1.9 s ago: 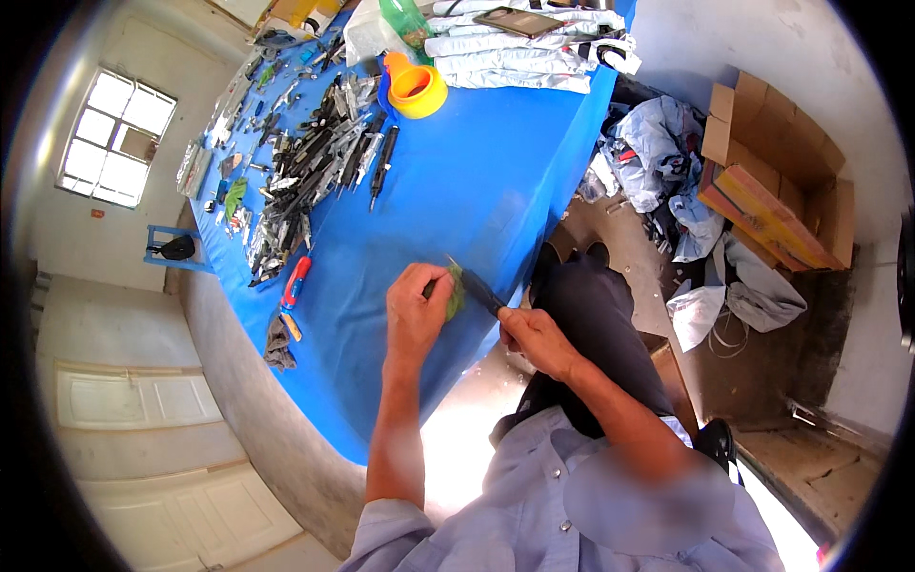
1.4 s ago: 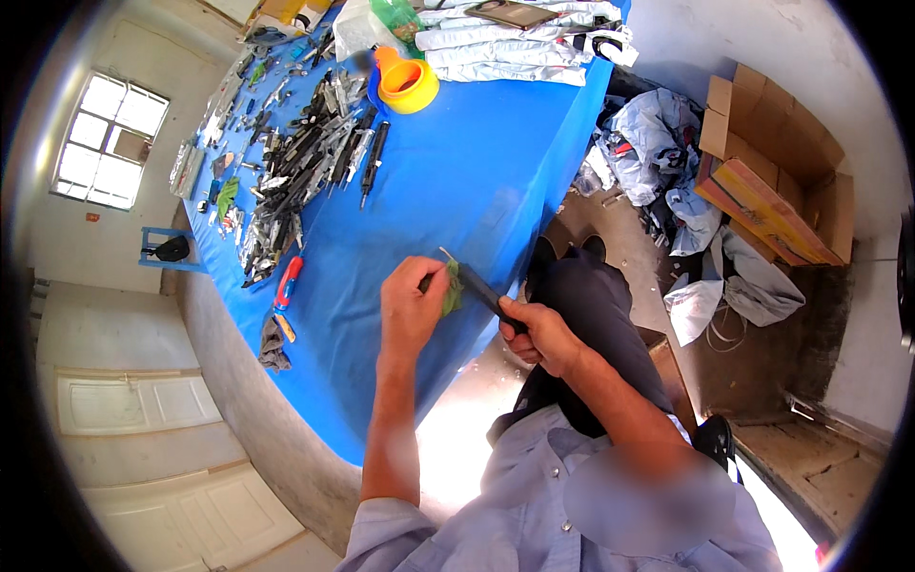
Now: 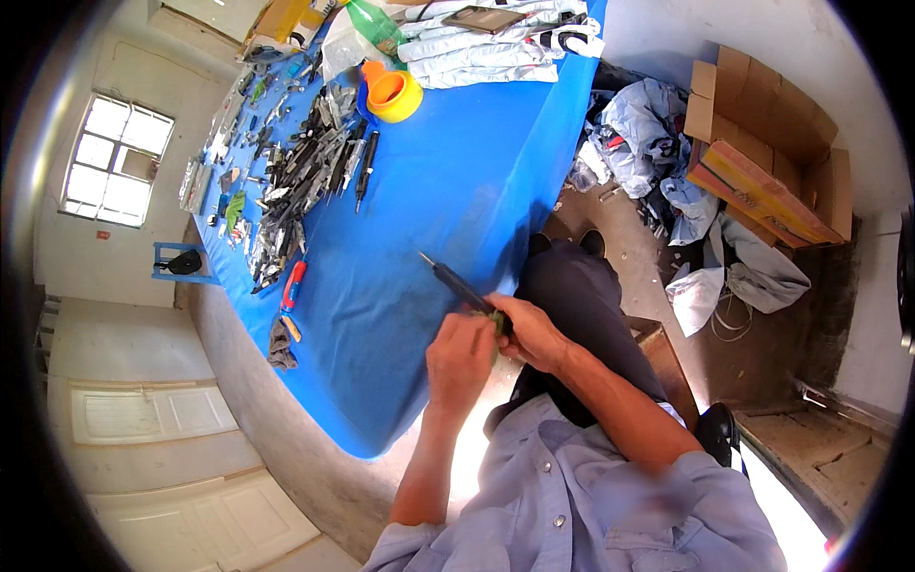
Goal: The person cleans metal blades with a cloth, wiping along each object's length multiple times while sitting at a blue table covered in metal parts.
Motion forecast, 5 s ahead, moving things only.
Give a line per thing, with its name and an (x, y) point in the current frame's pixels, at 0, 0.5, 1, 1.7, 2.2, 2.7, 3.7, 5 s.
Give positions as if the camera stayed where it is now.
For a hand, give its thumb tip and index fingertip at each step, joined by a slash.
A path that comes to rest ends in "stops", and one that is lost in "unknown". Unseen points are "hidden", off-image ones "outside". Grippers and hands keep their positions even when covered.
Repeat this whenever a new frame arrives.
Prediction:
green cleaning cloth: (496, 326) (470, 338) (445, 349) (443, 321) (451, 321) (480, 347) (480, 325) hidden
long black metal blade: (463, 289) (460, 292) (452, 309) (451, 319) (474, 315) (488, 325) (509, 280) (461, 285)
left hand: (487, 327)/(485, 324) (500, 334)/(504, 330) (432, 341)/(429, 341) (451, 335)/(447, 325) (471, 348)/(466, 333) (489, 369)/(481, 348) (483, 335)/(475, 327) (426, 289)/(423, 289)
right hand: (490, 296)/(483, 320) (491, 292)/(465, 310) (468, 321)/(465, 308) (473, 309)/(453, 316) (484, 328)/(472, 310) (503, 356)/(490, 329) (506, 305)/(494, 281) (446, 291)/(447, 277)

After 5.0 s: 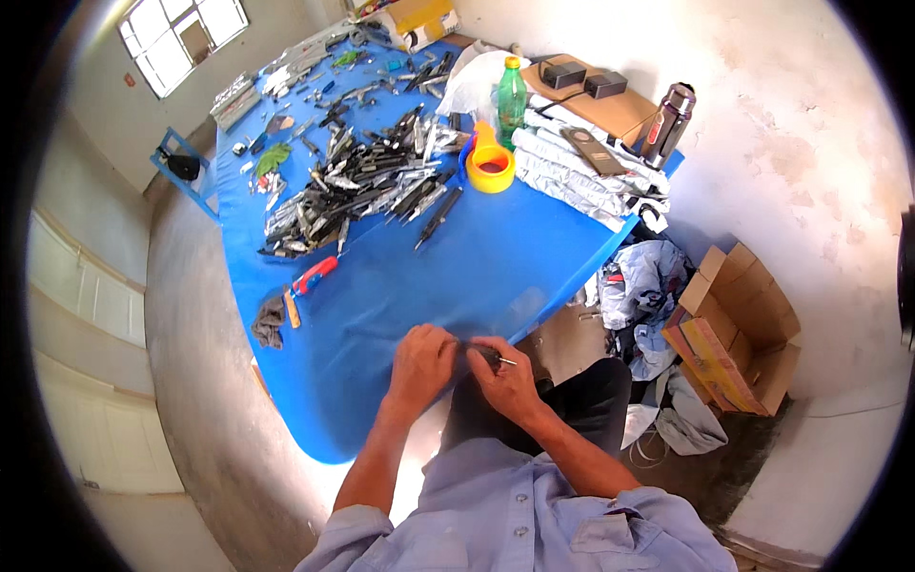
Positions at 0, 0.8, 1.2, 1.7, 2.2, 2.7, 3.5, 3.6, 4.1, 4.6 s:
green cleaning cloth: hidden hidden (428, 348) (451, 335) (455, 350) (454, 361) (451, 358) (447, 358) (465, 353) (444, 351)
long black metal blade: (483, 355) (482, 359) (492, 359) (484, 358) (482, 370) (484, 382) (461, 382) (459, 381) (456, 379) (453, 377)
left hand: (451, 345)/(449, 343) (454, 346)/(452, 344) (413, 332)/(408, 332) (445, 340)/(442, 341) (444, 337)/(443, 335) (443, 347)/(441, 345) (446, 346)/(444, 345) (442, 343)/(441, 343) (456, 360)/(453, 358) (441, 350)/(438, 349)
right hand: (471, 354)/(473, 343) (472, 361)/(479, 346) (476, 363)/(481, 353) (474, 362)/(481, 351) (476, 376)/(482, 359) (475, 384)/(479, 366) (469, 394)/(469, 377) (469, 394)/(469, 377) (468, 398)/(465, 379) (471, 406)/(459, 389)

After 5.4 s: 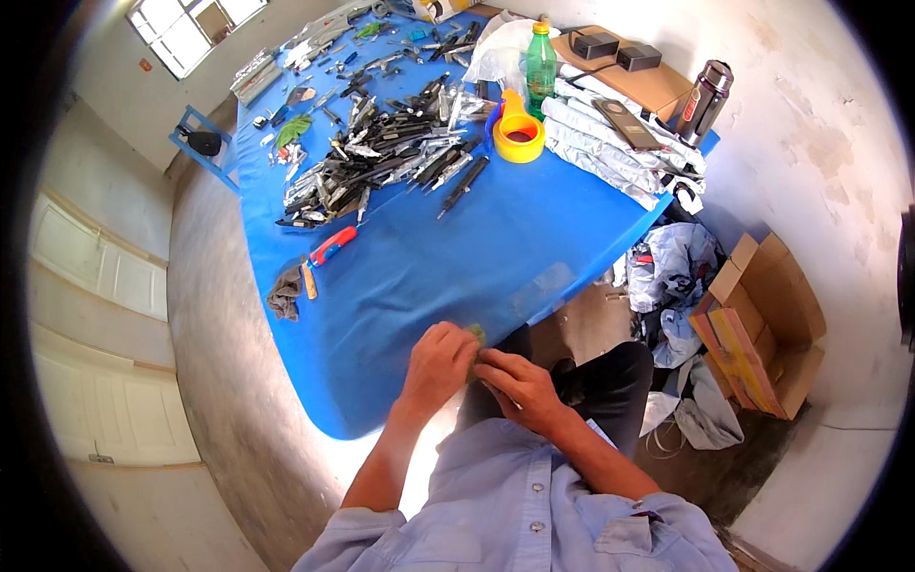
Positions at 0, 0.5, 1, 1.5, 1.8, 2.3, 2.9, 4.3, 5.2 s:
green cleaning cloth: (475, 336) (456, 334) (481, 329) (495, 330) (496, 329) (476, 331) (488, 331) (462, 318) (500, 329)
long black metal blade: (493, 345) (505, 339) (514, 337) (518, 336) (516, 337) (509, 334) (512, 339) (501, 339) (516, 362)
left hand: (468, 337)/(464, 337) (445, 313)/(442, 312) (471, 313)/(469, 315) (494, 324)/(491, 324) (494, 326)/(493, 328) (462, 313)/(458, 313) (480, 318)/(478, 317) (447, 296)/(446, 296) (506, 347)/(505, 346)
right hand: (491, 384)/(480, 367) (516, 349)/(514, 337) (534, 324)/(525, 342) (538, 321)/(527, 345) (534, 320)/(523, 345) (536, 320)/(522, 344) (539, 345)/(524, 340) (519, 353)/(510, 361) (527, 358)/(512, 372)

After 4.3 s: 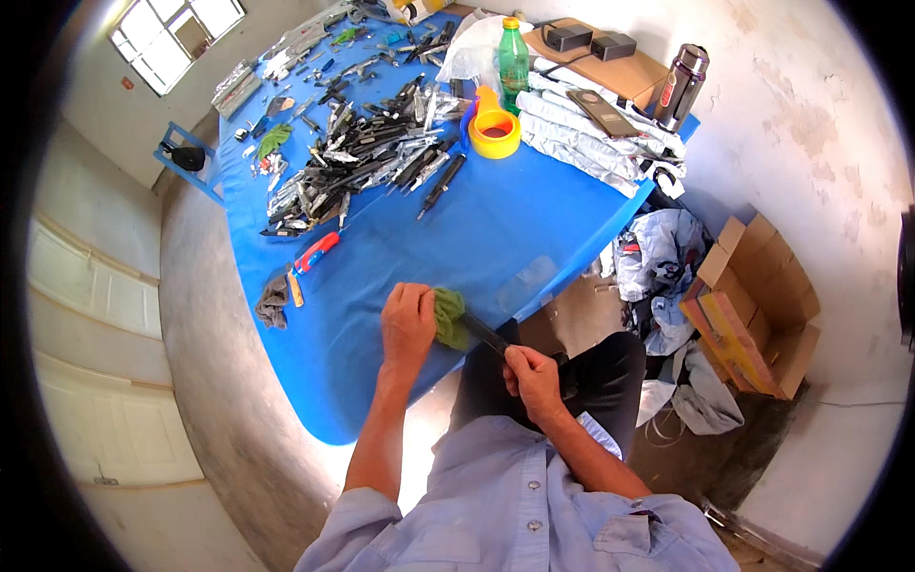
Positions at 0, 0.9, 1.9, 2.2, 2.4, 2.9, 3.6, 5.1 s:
green cleaning cloth: (449, 317) (486, 325) (476, 293) (501, 335) (492, 306) (506, 334) (421, 305) (421, 305)
long black metal blade: (489, 336) (506, 358) (498, 345) (512, 365) (507, 351) (510, 361) (567, 330) (614, 413)
left hand: (432, 296)/(431, 296) (494, 343)/(493, 343) (474, 306)/(475, 306) (502, 354)/(501, 355) (489, 316)/(487, 317) (501, 348)/(500, 349) (374, 305)/(370, 297) (509, 275)/(509, 248)
right hand: (508, 349)/(500, 358) (516, 353)/(502, 368) (515, 350)/(501, 373) (517, 349)/(505, 374) (518, 347)/(506, 373) (517, 346)/(504, 372) (588, 348)/(568, 368) (612, 425)/(600, 436)

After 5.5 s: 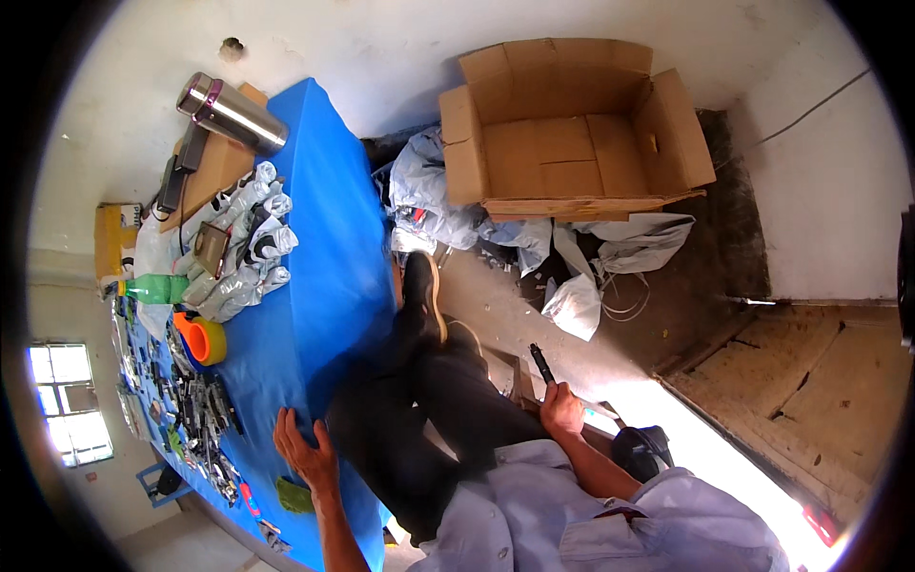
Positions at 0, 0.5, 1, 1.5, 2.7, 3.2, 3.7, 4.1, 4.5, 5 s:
green cleaning cloth: (295, 495) (295, 495) (295, 495) (295, 495) (308, 496) (311, 499) (367, 519) (323, 489) (343, 522) (338, 525)
long black metal blade: (543, 368) (543, 366) (547, 361) (556, 350) (337, 473) (331, 469) (338, 448) stops
left hand: (314, 426)/(290, 411) (316, 425)/(292, 412) (323, 421)/(297, 409) (334, 415)/(308, 407) (310, 504)/(302, 500) (312, 504)/(302, 497) (366, 527)/(363, 517) (338, 498)/(334, 489) (340, 523)/(337, 515) (391, 503)/(391, 504)
right hand: (551, 384)/(556, 396) (552, 382)/(558, 394) (556, 377)/(562, 387) (563, 362)/(571, 370) (361, 487)/(366, 480) (359, 477)/(361, 477) (370, 461)/(368, 463) stops

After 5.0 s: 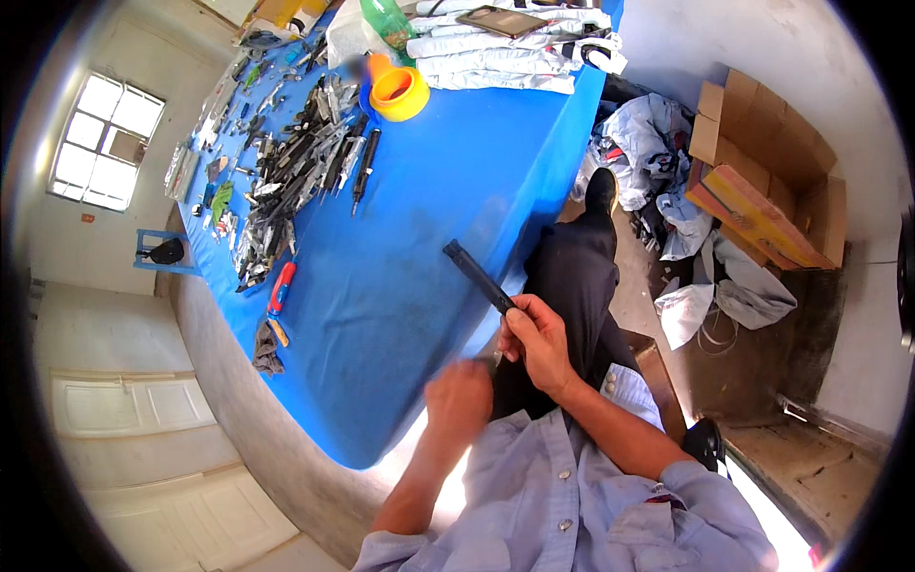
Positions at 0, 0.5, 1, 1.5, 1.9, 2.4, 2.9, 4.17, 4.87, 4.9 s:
green cleaning cloth: (420, 361) (406, 363) (409, 359) (427, 330) (432, 318) (470, 337) (415, 315) (431, 316) (424, 306) (414, 303)
long black metal blade: (480, 279) (461, 303) (466, 298) (447, 325) (455, 337) (433, 327) (444, 336) (449, 332) (445, 323) (443, 321)
left hand: (478, 374)/(476, 376) (385, 364)/(388, 358) (384, 356)/(383, 351) (412, 341)/(409, 328) (433, 335)/(431, 326) (465, 357)/(465, 347) (411, 316)/(407, 309) (426, 321)/(423, 315) (419, 319)/(416, 314) (411, 314)/(408, 310)
right hand: (510, 311)/(502, 313) (488, 328)/(485, 324) (492, 325)/(489, 319) (464, 346)/(461, 335) (466, 357)/(464, 334) (462, 358)/(461, 340) (452, 357)/(454, 338) (458, 350)/(459, 339) (459, 342)/(461, 342) (459, 341)/(462, 343)

